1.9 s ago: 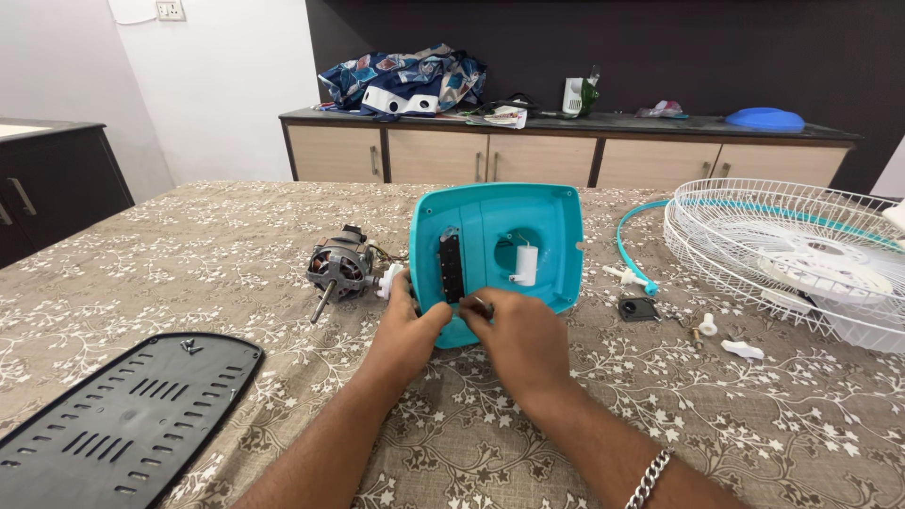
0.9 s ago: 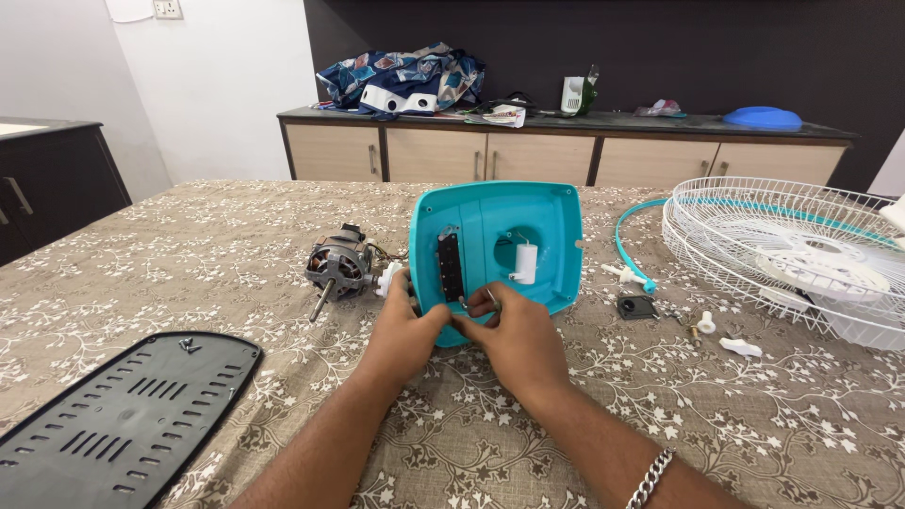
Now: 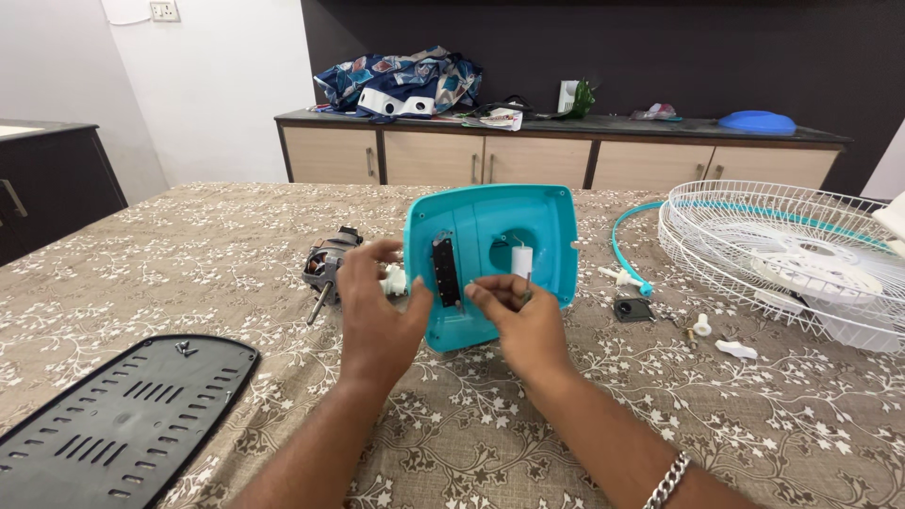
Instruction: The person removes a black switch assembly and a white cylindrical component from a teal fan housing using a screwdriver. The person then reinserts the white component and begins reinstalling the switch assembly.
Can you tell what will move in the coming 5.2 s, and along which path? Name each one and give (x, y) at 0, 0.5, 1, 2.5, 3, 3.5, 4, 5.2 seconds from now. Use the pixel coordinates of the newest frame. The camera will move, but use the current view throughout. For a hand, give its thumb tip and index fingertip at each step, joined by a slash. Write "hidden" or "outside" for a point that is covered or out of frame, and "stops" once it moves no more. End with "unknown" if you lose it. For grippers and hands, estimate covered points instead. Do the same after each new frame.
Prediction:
green-handled screwdriver: (525, 297) (509, 302) (514, 302) (510, 300) (510, 299) (510, 299) (504, 298) (489, 296)
small metal screw: (471, 284) (458, 281) hidden hidden hidden (223, 396) stops
left hand: (416, 286)/(393, 247) (454, 293)/(458, 274) (391, 286)/(370, 275) (264, 383)/(255, 373) (267, 379)/(256, 373) (112, 313)/(104, 315) (11, 291)/(7, 292) (434, 319)/(423, 292)
right hand: (471, 290)/(472, 290) (459, 299)/(459, 297) (464, 293)/(471, 297) (461, 293)/(470, 300) (461, 294)/(470, 301) (464, 291)/(471, 299) (461, 291)/(467, 284) (441, 305)/(472, 294)

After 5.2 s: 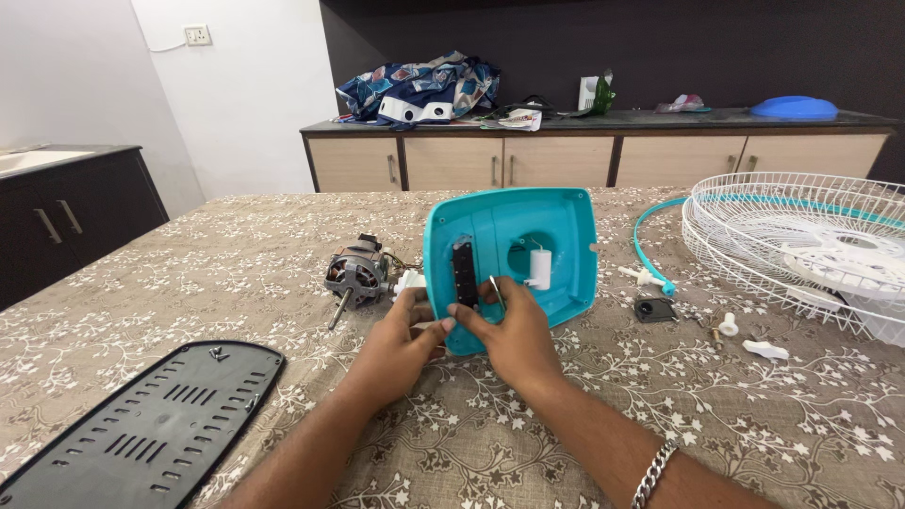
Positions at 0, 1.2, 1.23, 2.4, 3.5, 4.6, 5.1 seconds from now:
black switch assembly with white buttons: (464, 274) (455, 275) (454, 276) (459, 278) (440, 307) (455, 310) (485, 291)
green-handled screwdriver: (501, 300) (504, 302) (504, 301) (507, 300) (485, 325) (492, 319) (528, 309)
left hand: (446, 323)/(436, 297) (463, 294)/(424, 246) (465, 291)/(424, 250) (465, 292)/(437, 265) (428, 319)/(405, 283) (397, 253)/(384, 251) (439, 287)/(430, 284)
right hand: (453, 309)/(484, 298) (467, 307)/(466, 291) (468, 306)/(467, 292) (471, 298)/(467, 303) (437, 331)/(436, 325) (439, 339)/(454, 282) (480, 294)/(482, 274)

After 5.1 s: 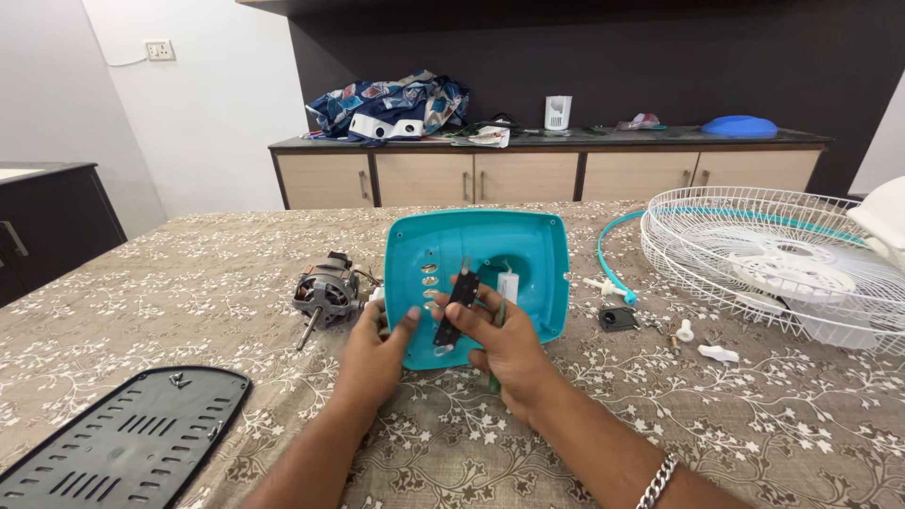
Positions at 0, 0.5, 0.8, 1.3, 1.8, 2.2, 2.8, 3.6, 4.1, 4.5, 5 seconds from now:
teal fan base housing: (477, 287) (457, 290) stops
black switch assembly with white buttons: (457, 308) (536, 295) (632, 324) (661, 341) (645, 350) (643, 368) stops
green-handled screwdriver: (499, 325) (569, 285) (651, 306) (686, 337) (681, 337) (681, 328) (545, 302) (528, 325) (512, 345) (513, 344) (500, 322)
left hand: (412, 305)/(404, 302) (376, 300)/(383, 300) (387, 301)/(391, 302) (400, 314)/(387, 304) (392, 310)/(370, 301) (405, 311)/(361, 296) (464, 323)/(464, 294) (471, 327)/(467, 314) stops
right hand: (452, 312)/(454, 291) (522, 310)/(534, 272) (623, 353)/(632, 312) (643, 356)/(674, 363) (638, 347)/(652, 345) (634, 338)/(655, 348) (529, 309)/(520, 285) (508, 329)/(522, 329) (491, 352)/(505, 340) (489, 342)/(513, 342) (478, 332)/(493, 314)

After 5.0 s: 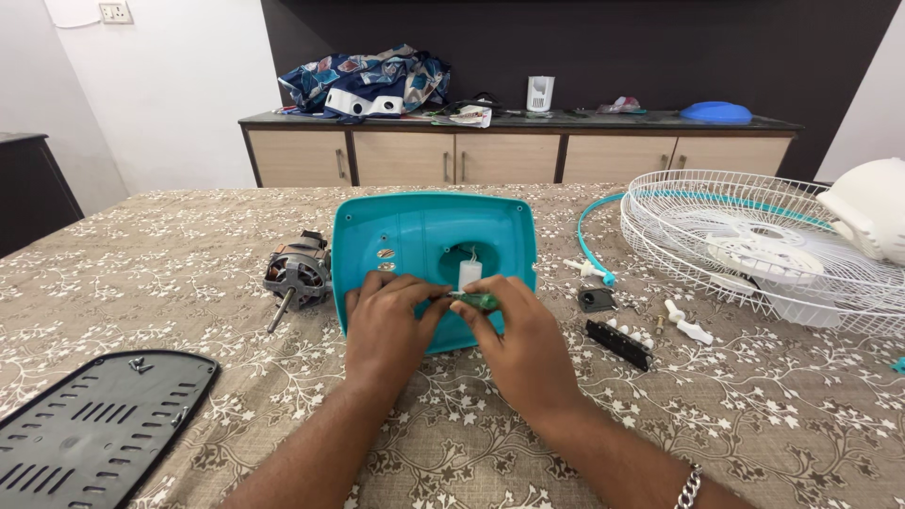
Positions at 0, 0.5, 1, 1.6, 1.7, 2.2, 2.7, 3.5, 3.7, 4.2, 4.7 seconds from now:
green-handled screwdriver: (478, 300) (470, 315) (456, 292) (451, 308) (448, 308) (448, 302) (454, 318) (441, 306) (450, 307) (450, 305) (450, 315)
right hand: (456, 310)/(471, 292) (453, 318)/(457, 302) (451, 312)/(470, 290) (434, 342)/(437, 317) (436, 342)/(440, 320) (458, 341)/(443, 311) (443, 358)/(427, 332) (459, 339)/(438, 315) (456, 346)/(443, 317) (452, 350)/(439, 315) (457, 348)/(437, 323)

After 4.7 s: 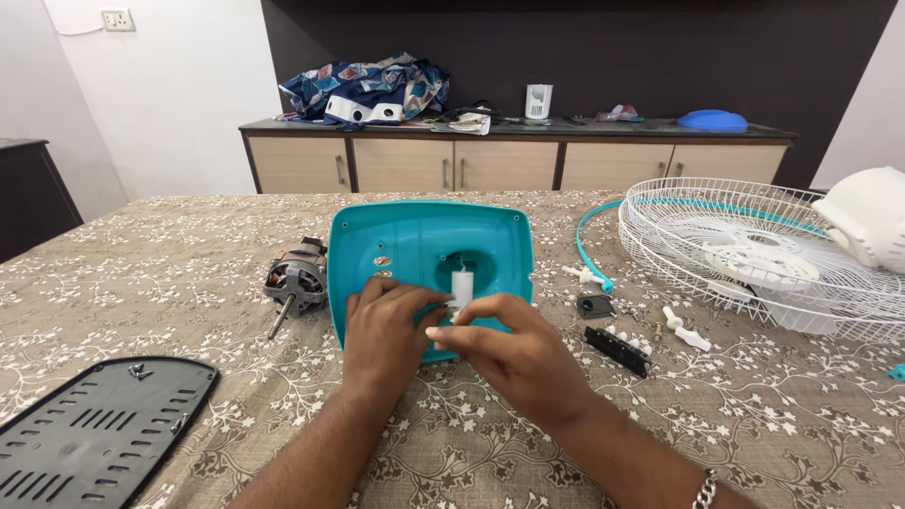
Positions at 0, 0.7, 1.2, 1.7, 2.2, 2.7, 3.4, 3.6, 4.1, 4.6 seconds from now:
green-handled screwdriver: (447, 321) hidden hidden (527, 288) hidden hidden hidden hidden hidden hidden
left hand: (442, 314)/(444, 302) (437, 316)/(442, 299) (440, 314)/(444, 299) (450, 312)/(439, 308) (437, 310)/(448, 296) (445, 310)/(442, 302) (387, 315)/(381, 304) (259, 367)/(251, 370) (142, 450)/(127, 459) (181, 313)/(179, 322)
right hand: (454, 354)/(435, 330) (459, 349)/(445, 332) (465, 343)/(449, 325) (516, 293)/(502, 275) (464, 302)/(476, 303) (460, 295)/(465, 295) (452, 306)/(461, 300) (451, 308)/(460, 302) (449, 308)/(458, 302) (462, 305)/(458, 292)

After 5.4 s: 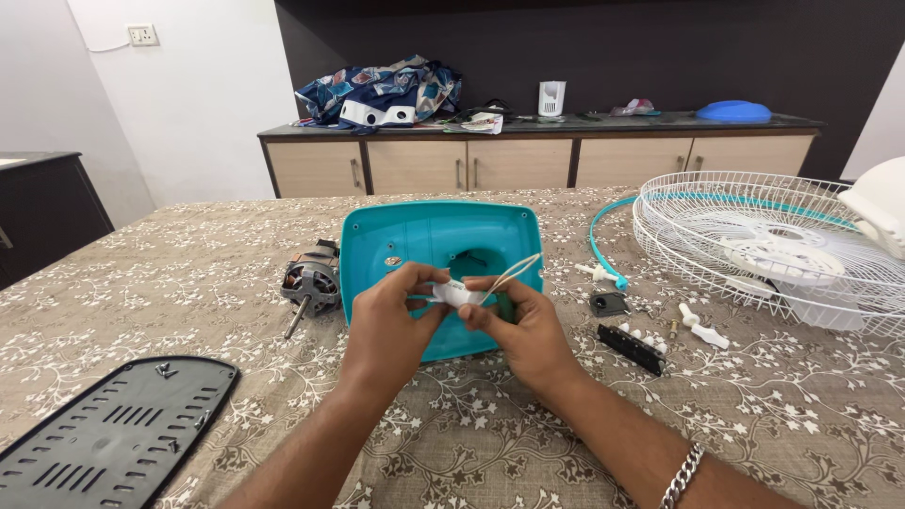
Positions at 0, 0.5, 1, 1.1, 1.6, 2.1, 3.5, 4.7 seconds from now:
white cylindrical capacitor with wires: (454, 293) (479, 330) (453, 376) (453, 380) (447, 379) (434, 382) stops
green-handled screwdriver: (503, 307) (507, 315) (479, 327) (481, 329) (478, 327) (516, 323) (447, 314) (447, 317)
left hand: (447, 303)/(443, 277) (474, 330)/(464, 307) (440, 305)/(449, 300) (444, 309)/(441, 294) (435, 318)/(443, 305) (429, 304)/(428, 310) (426, 303)/(434, 290) (427, 302)/(434, 295)
right hand: (470, 312)/(467, 289) (484, 295)/(468, 285) (454, 330)/(442, 314) (451, 333)/(443, 318) (450, 328)/(444, 324) (537, 279)/(507, 277) (460, 316)/(449, 338) (455, 315)/(444, 339)

